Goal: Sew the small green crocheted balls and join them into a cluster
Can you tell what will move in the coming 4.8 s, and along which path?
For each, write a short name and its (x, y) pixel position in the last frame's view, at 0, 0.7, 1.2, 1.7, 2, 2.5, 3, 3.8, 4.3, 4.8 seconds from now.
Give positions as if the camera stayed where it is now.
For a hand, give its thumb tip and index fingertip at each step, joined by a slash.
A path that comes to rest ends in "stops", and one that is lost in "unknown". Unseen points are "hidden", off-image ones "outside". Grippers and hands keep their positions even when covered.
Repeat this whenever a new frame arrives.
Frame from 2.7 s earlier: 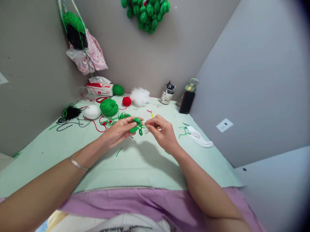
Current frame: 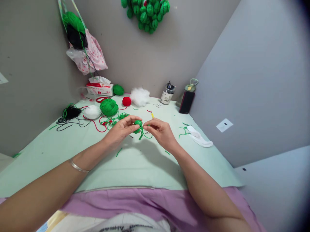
green crocheted ball sprig with loop: (138, 127) (137, 125) (140, 127) (140, 129) (142, 131) (144, 136) (145, 138) (143, 135) (138, 126) (137, 126)
thin metal sewing needle: hidden hidden hidden hidden hidden hidden hidden (160, 113) (146, 125) (145, 127)
left hand: (141, 126)/(142, 120) (138, 123)/(139, 118) (141, 126)/(140, 121) (141, 126)/(142, 121) (144, 130)/(144, 127) (146, 131)/(147, 131) (147, 133)/(148, 134) (145, 131)/(147, 129) (139, 125)/(142, 119) (140, 127)/(140, 120)
right hand: (144, 127)/(143, 128) (143, 127)/(143, 128) (144, 126)/(144, 129) (144, 126)/(144, 121) (146, 124)/(145, 125) (149, 122)/(149, 125) (156, 118)/(157, 118) (160, 114)/(159, 116) (149, 125)/(147, 127) (150, 128)/(147, 131)

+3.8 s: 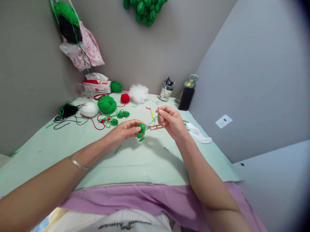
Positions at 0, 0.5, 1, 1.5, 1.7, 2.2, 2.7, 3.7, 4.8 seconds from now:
green crocheted ball sprig with loop: (141, 132) (136, 123) (135, 123) (135, 124) (135, 125) (135, 125) (136, 127) (139, 135) (136, 132)
thin metal sewing needle: (158, 110) (144, 122) (143, 123) (142, 124) hidden hidden hidden hidden hidden
left hand: (143, 128)/(146, 126) (137, 122)/(140, 116) (138, 123)/(138, 117) (139, 126)/(138, 118) (140, 127)/(138, 120) (139, 123)/(139, 118) (141, 129)/(140, 122) (144, 132)/(141, 129) (143, 126)/(142, 128)
right hand: (158, 110)/(157, 112) (147, 121)/(145, 124) (148, 125)/(145, 128) (143, 125)/(143, 127) (142, 125)/(142, 128) (144, 125)/(142, 126) (141, 126)/(144, 127) (142, 127)/(142, 128) (143, 119)/(145, 121)

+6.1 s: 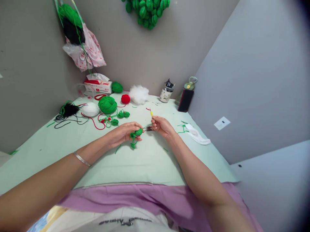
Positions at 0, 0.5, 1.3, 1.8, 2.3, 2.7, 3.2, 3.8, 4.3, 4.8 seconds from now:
green crocheted ball sprig with loop: (136, 135) (134, 131) (135, 127) (137, 130) (135, 129) (134, 135) stops
small green crocheted ball with yarn tail: (115, 122) (115, 122) (115, 122) (115, 122) (115, 122) (115, 122) (114, 122) (115, 121) (119, 136) (142, 138)
orange thread snips: (150, 129) (150, 129) (144, 123) (141, 126) (159, 114) hidden hidden hidden (169, 133) (169, 133)
thin metal sewing needle: hidden hidden hidden hidden (150, 128) (149, 126) (147, 124) (144, 122) (138, 122) (144, 129)
left hand: (141, 128)/(143, 129) (138, 123)/(142, 122) (139, 128)/(140, 116) (141, 132)/(143, 120) (139, 121)/(141, 119) (142, 131)/(143, 125) (118, 116)/(116, 116) (122, 111)/(120, 112) (135, 118)/(134, 121) (137, 123)/(137, 122)
right hand: (152, 116)/(155, 118) (155, 123)/(153, 119) (149, 124)/(146, 126) (144, 127)/(144, 131) (158, 117)/(158, 116) (153, 129)/(148, 130) (154, 130)/(152, 132) (147, 123)/(145, 125) (141, 125)/(140, 127) (143, 122)/(144, 124)

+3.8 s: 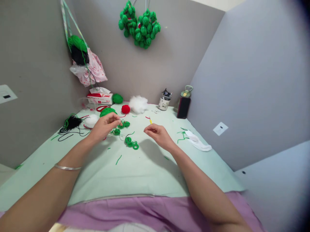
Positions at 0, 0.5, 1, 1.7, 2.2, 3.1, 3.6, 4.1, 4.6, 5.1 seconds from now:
small green crocheted ball with yarn tail: (116, 131) (119, 146) (142, 147) (134, 145) (129, 143) hidden hidden hidden hidden hidden
thin metal sewing needle: (144, 131) (137, 132) (143, 138) (142, 133) (141, 129) hidden hidden hidden hidden hidden
left hand: (123, 122)/(121, 122) (135, 128)/(133, 131) (137, 132)/(137, 131) (144, 141)/(143, 144) (135, 127)/(140, 131) (136, 135)/(141, 126) (136, 136)/(141, 126) (136, 136)/(141, 127) (137, 138)/(142, 132) (136, 140)/(142, 133)
right hand: (146, 132)/(145, 134) (141, 135)/(140, 137) (142, 131)/(143, 134) (144, 129)/(145, 131) (144, 129)/(143, 130) (141, 133)/(139, 134) (142, 134)/(139, 134) (142, 134)/(139, 135) (142, 135)/(139, 137) (142, 135)/(141, 137)

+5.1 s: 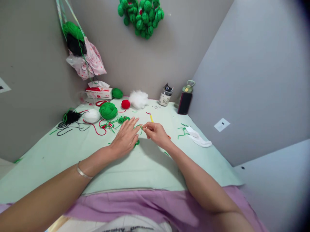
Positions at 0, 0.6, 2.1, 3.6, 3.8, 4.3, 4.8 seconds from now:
left hand: (136, 135)/(142, 128) (135, 136)/(142, 130) (137, 126)/(134, 129) (137, 128)/(142, 124) (137, 132)/(143, 124) stops

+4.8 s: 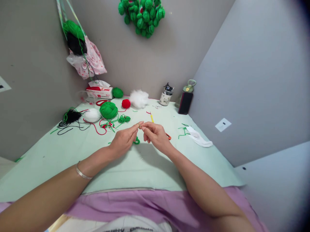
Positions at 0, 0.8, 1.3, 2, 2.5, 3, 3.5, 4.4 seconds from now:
small green crocheted ball with yarn tail: hidden hidden hidden hidden hidden (130, 137) (129, 135) (145, 134)
thin metal sewing needle: hidden hidden hidden hidden hidden (137, 131) (142, 126) hidden
left hand: (137, 132)/(143, 124) (137, 132)/(143, 126) (137, 133)/(143, 127) (137, 134)/(142, 130) (137, 134)/(142, 131) (137, 128)/(135, 130) (135, 126)/(132, 129) (129, 140)/(137, 137)
right hand: (142, 128)/(138, 130) (142, 129)/(138, 131) (142, 128)/(139, 131) (142, 130)/(142, 133) (142, 130)/(142, 134) (140, 130)/(139, 133) (144, 127)/(142, 130) (150, 120)/(152, 123)

